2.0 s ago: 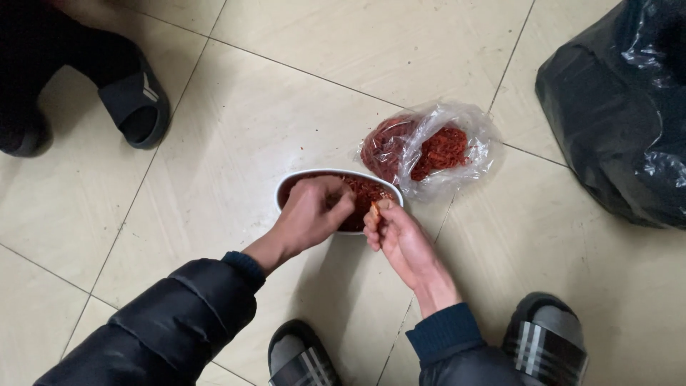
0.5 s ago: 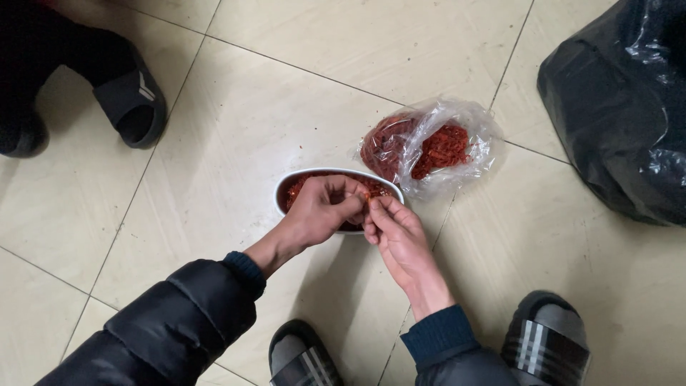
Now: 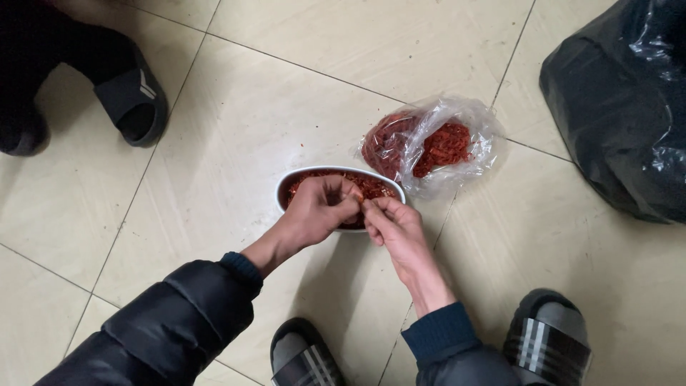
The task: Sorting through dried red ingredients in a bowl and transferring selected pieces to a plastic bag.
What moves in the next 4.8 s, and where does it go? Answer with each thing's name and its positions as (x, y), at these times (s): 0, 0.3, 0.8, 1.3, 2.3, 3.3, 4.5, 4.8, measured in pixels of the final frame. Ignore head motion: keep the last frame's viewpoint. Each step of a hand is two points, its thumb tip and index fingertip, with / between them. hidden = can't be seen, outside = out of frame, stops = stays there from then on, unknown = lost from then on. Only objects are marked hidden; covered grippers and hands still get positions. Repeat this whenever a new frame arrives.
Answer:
left hand: (357, 204)/(361, 205) (363, 205)/(359, 209) (341, 193)/(347, 196) (356, 205)/(358, 207) (355, 210)/(352, 211) (353, 207)/(353, 203) (351, 208)/(356, 199) (360, 210)/(357, 196)
right hand: (365, 203)/(363, 210) (365, 205)/(359, 211) (377, 205)/(369, 203) (367, 211)/(362, 208) (368, 209)/(367, 205) (376, 203)/(367, 202) (363, 209)/(364, 199) (371, 203)/(371, 191)

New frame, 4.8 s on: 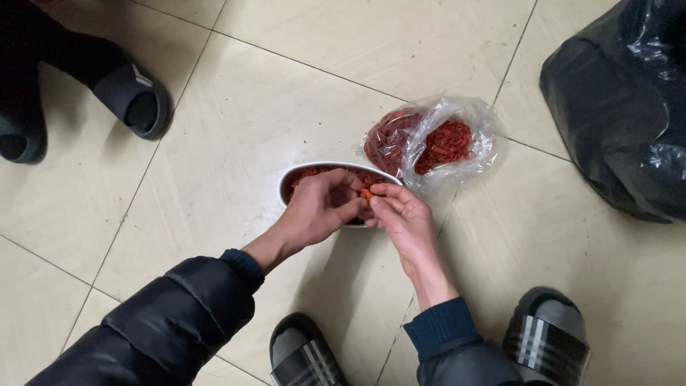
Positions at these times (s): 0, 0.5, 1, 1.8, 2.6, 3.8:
left hand: (363, 207)/(361, 193) (360, 208)/(352, 205) (360, 214)/(349, 213) (364, 208)/(358, 208) (352, 208)/(351, 204) (342, 200)/(346, 202)
right hand: (374, 200)/(374, 188) (365, 209)/(364, 201) (367, 213)/(361, 206) (365, 208)/(365, 193) (374, 196)/(363, 203) (374, 202)/(369, 214)

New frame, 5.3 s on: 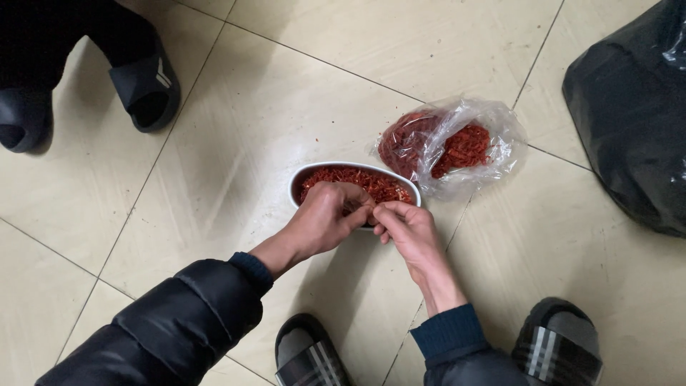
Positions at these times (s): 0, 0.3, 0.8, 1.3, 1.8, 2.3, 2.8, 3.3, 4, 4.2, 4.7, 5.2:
small bunch of orange-red dried strips: (374, 210) (376, 209) (378, 203) (366, 198) (363, 202) (365, 201) (370, 201) (371, 197) (380, 208) (383, 207) (378, 212) (372, 205)
left hand: (370, 214)/(370, 215) (376, 219)/(372, 220) (354, 196)/(358, 199) (357, 195)/(362, 196) (358, 207)/(359, 204) (358, 203)/(356, 200) (362, 208)/(360, 205) (363, 201)/(366, 200) (355, 204)/(359, 210) (358, 207)/(355, 207) (367, 213)/(372, 206) (366, 214)/(363, 213)
right hand: (375, 213)/(370, 214) (374, 218)/(369, 219) (384, 204)/(375, 211) (369, 207)/(365, 203) (366, 211)/(367, 206) (372, 205)/(366, 203) (374, 205)/(370, 204) (375, 203)/(370, 202) (383, 213)/(376, 211) (387, 203)/(378, 218) (393, 214)/(383, 183) (376, 208)/(375, 199)

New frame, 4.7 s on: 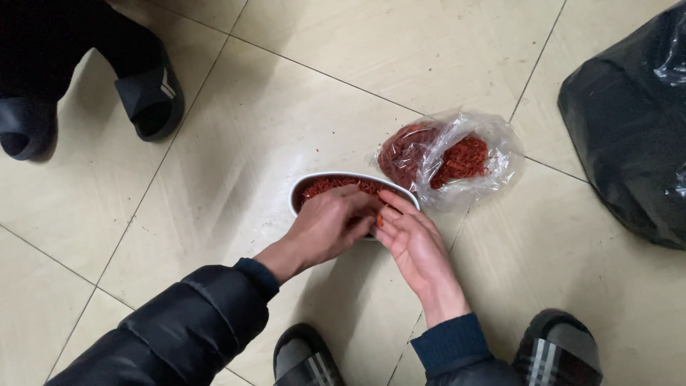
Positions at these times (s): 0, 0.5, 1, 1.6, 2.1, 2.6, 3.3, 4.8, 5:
small bunch of orange-red dried strips: (379, 221) (374, 214) (377, 208) (381, 212) (379, 212) (373, 208) (374, 201) (378, 210) (378, 209)
left hand: (368, 222)/(373, 215) (368, 223)/(364, 222) (375, 219)/(367, 221) (350, 210)/(342, 218) (361, 215)/(361, 217) (367, 214)/(364, 215) (370, 210)/(369, 208) (383, 220)/(376, 219) (379, 217)/(373, 214)
right hand: (394, 223)/(384, 192) (378, 217)/(377, 208) (379, 209)/(377, 203) (385, 214)/(379, 213) (384, 213)/(378, 212) (375, 212)/(373, 211) (377, 209)/(377, 199) (382, 210)/(387, 197) (382, 210)/(382, 209)

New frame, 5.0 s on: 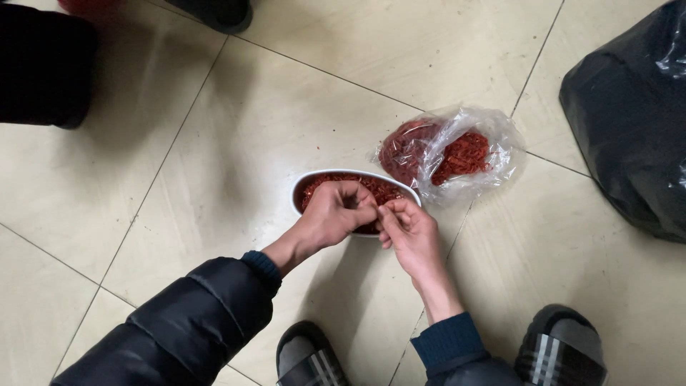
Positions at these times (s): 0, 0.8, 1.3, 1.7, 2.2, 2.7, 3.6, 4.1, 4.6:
small bunch of orange-red dried strips: (378, 209) (377, 211) (395, 202) (375, 209) (373, 208) (373, 213) (372, 212) (371, 210) (378, 218)
left hand: (379, 217)/(373, 215) (377, 218)/(372, 216) (364, 204)/(366, 201) (360, 208)/(366, 206) (364, 210)/(368, 209) (370, 224)/(365, 223) (361, 217)/(358, 220) (369, 218)/(362, 220) (366, 223)/(358, 219)
right hand: (382, 210)/(382, 210) (382, 214)/(377, 213) (402, 204)/(397, 202) (384, 211)/(387, 213) (375, 215)/(371, 214) (378, 222)/(377, 222) (382, 217)/(377, 222) (372, 220)/(371, 216) (378, 224)/(375, 224)

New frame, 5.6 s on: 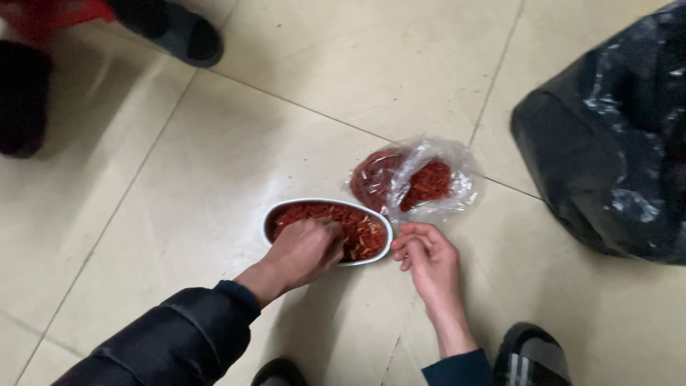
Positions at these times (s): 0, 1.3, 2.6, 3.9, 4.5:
clear plastic bag of dried red pieces: (414, 180) (427, 184) (411, 187) (400, 195) (403, 192)
left hand: (339, 247)/(331, 247) (287, 243)/(293, 237) (365, 201)/(357, 184) (362, 211)/(363, 190) (357, 210)/(369, 191)
right hand: (410, 246)/(401, 230) (414, 202)/(426, 184) (383, 215)/(407, 184) (429, 193)/(416, 192) (428, 197)/(404, 189)

